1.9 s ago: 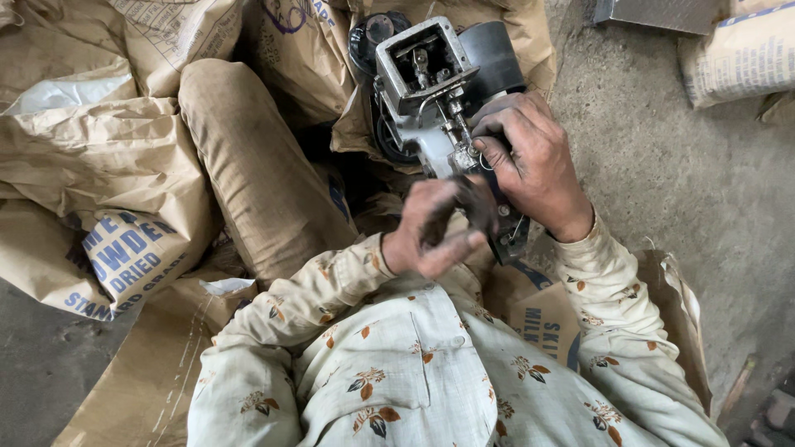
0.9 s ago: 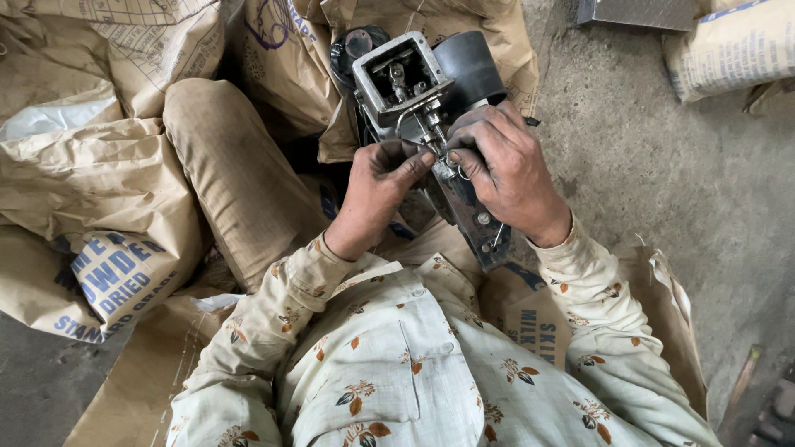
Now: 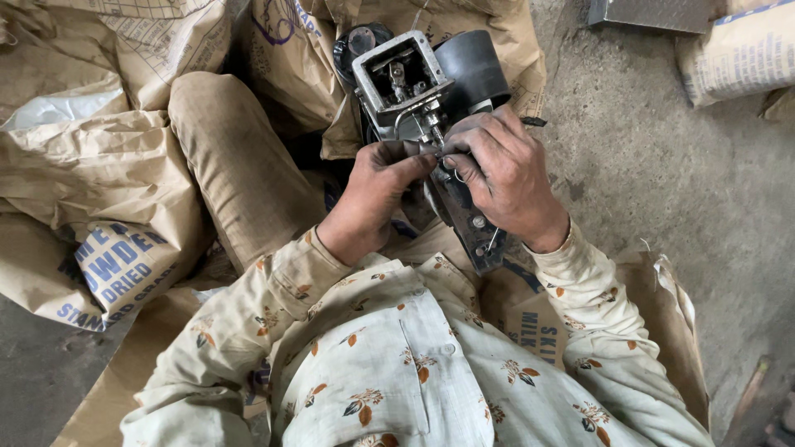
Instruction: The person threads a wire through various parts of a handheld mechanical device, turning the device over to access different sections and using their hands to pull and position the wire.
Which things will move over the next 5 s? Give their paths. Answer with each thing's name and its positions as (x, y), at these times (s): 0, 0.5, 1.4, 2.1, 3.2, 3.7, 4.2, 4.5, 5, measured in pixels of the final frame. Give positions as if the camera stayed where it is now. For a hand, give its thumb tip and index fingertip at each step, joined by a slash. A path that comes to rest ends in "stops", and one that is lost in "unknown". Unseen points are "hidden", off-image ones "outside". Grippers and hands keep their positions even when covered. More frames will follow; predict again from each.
thin white wire: (457, 175) (458, 176) (454, 169) (445, 154) (440, 157) (439, 161) (435, 163) (433, 162) (417, 165)
left hand: (430, 158)/(434, 162) (425, 154)/(433, 164) (422, 156)/(429, 156) (425, 156)/(429, 146) (418, 157)/(415, 151) (420, 163)/(418, 153) (422, 170)/(418, 157) (417, 168)/(414, 162) (425, 169)/(417, 156)

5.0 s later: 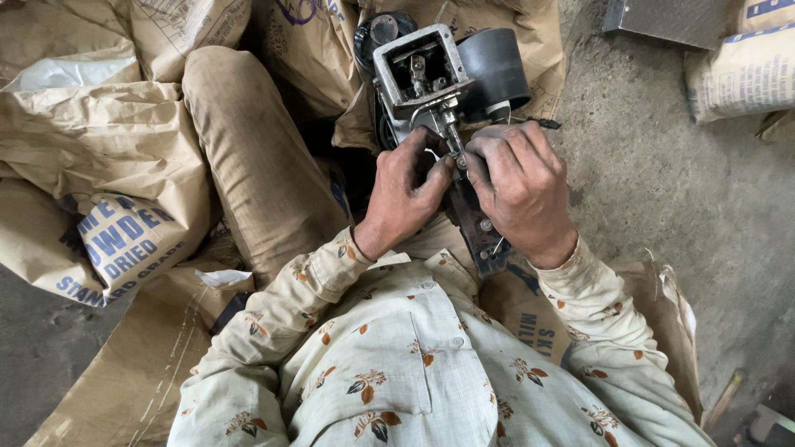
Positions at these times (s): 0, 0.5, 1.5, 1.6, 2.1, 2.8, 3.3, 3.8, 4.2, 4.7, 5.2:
grey handheld bag-stitching machine: (436, 115) (435, 118) (433, 124) (432, 123) (434, 128) (435, 120) (450, 98) (479, 131) (437, 131) (417, 115) (487, 130)
thin white wire: (441, 158) (438, 158) (451, 164) (451, 163) (452, 171) (508, 166) (535, 162) (512, 177) (447, 171) (409, 135) (493, 135)
left hand: (448, 162)/(441, 147) (445, 158)/(438, 149) (433, 165)/(438, 153) (434, 165)/(438, 154) (431, 175)/(434, 163) (426, 151)/(428, 147) (440, 138)/(443, 132) (422, 105)/(424, 108) (363, 32)/(368, 38) outside outside
right hand: (469, 153)/(477, 142) (467, 157)/(476, 148) (461, 165)/(467, 157) (460, 165)/(466, 157) (457, 169)/(466, 160) (527, 183)/(534, 132) (576, 203)/(586, 122) (547, 208)/(572, 150) (476, 181)/(476, 139) (465, 165)/(472, 135) (481, 221)/(547, 147)

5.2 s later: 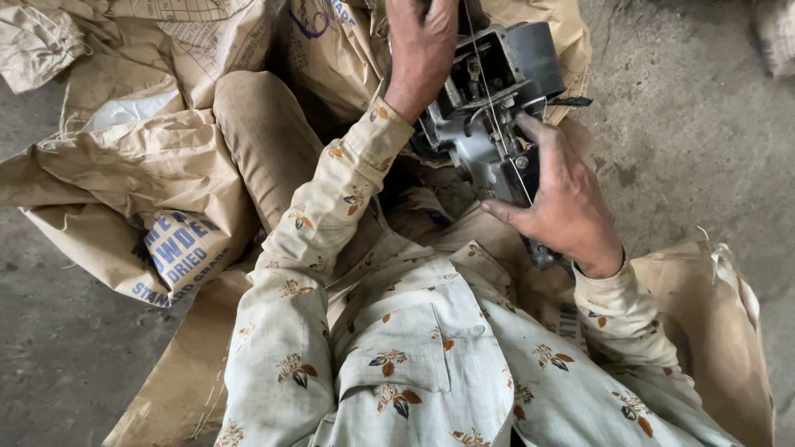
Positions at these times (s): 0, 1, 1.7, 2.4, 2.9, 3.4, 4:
grey handheld bag-stitching machine: (484, 118) (554, 124) (581, 123) (569, 83) stops
thin white wire: (494, 120) (578, 141) (634, 139) (637, 99) (628, 110) (620, 113) (603, 111)
left hand: outside (647, 14)/(641, 14) (637, 62)/(656, 27) (605, 91)/(620, 65) (610, 77)/(614, 111) (601, 95)/(608, 122) (597, 109)/(589, 116)
right hand: (483, 202)/(527, 113) (556, 222)/(624, 165) (677, 108)/(723, 35) (656, 99)/(650, 99) (646, 111)/(654, 105) (620, 113)/(637, 106) (614, 104)/(631, 97)

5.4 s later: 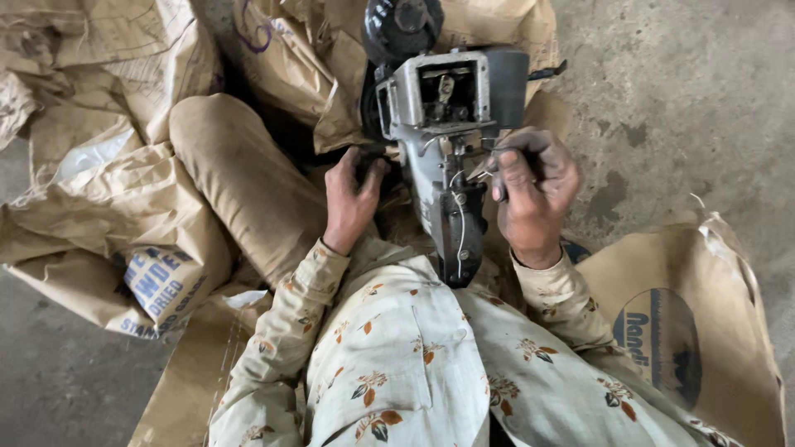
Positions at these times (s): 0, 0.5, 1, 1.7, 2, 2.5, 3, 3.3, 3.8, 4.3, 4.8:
grey handheld bag-stitching machine: (447, 124) (447, 124) (447, 124) (447, 124) (447, 124) (447, 124) (429, 89) (420, 90) (411, 91) stops
thin white wire: (462, 180) (492, 176) (488, 167) (480, 145) (466, 136) (440, 126) (435, 120) (429, 126) stops
left hand: (379, 162)/(376, 158) (398, 175)/(390, 156) (392, 135)/(396, 115) (414, 149)/(401, 121) (415, 152)/(399, 121) (417, 152)/(397, 123) (409, 148)/(403, 144) (424, 142)/(429, 142) (420, 138)/(429, 133) stops
right hand: (498, 152)/(497, 151) (538, 158)/(535, 156) (529, 154)/(527, 151) (523, 139)/(521, 137) (516, 134)/(518, 135) (464, 109)/(473, 109) (440, 112)/(446, 103) (437, 117)/(440, 109) (428, 118)/(432, 111) (427, 117)/(430, 110) (430, 124)/(432, 114)

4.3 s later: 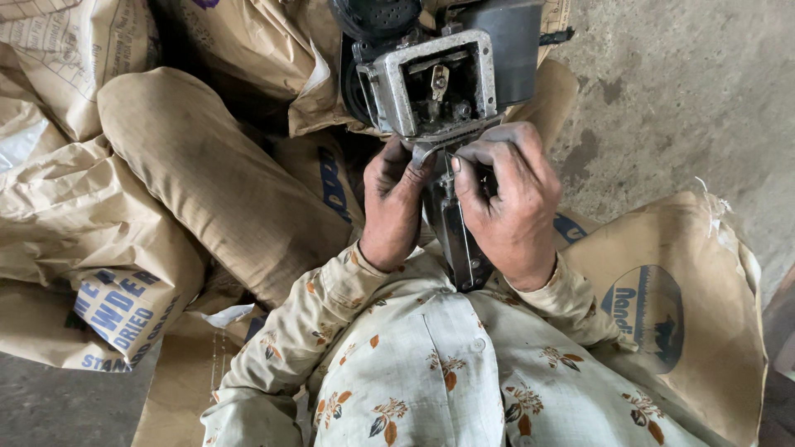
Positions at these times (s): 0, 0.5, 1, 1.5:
left hand: (429, 155)/(439, 140) (436, 161)/(443, 150) (438, 168)/(444, 152) (442, 167)/(446, 154)

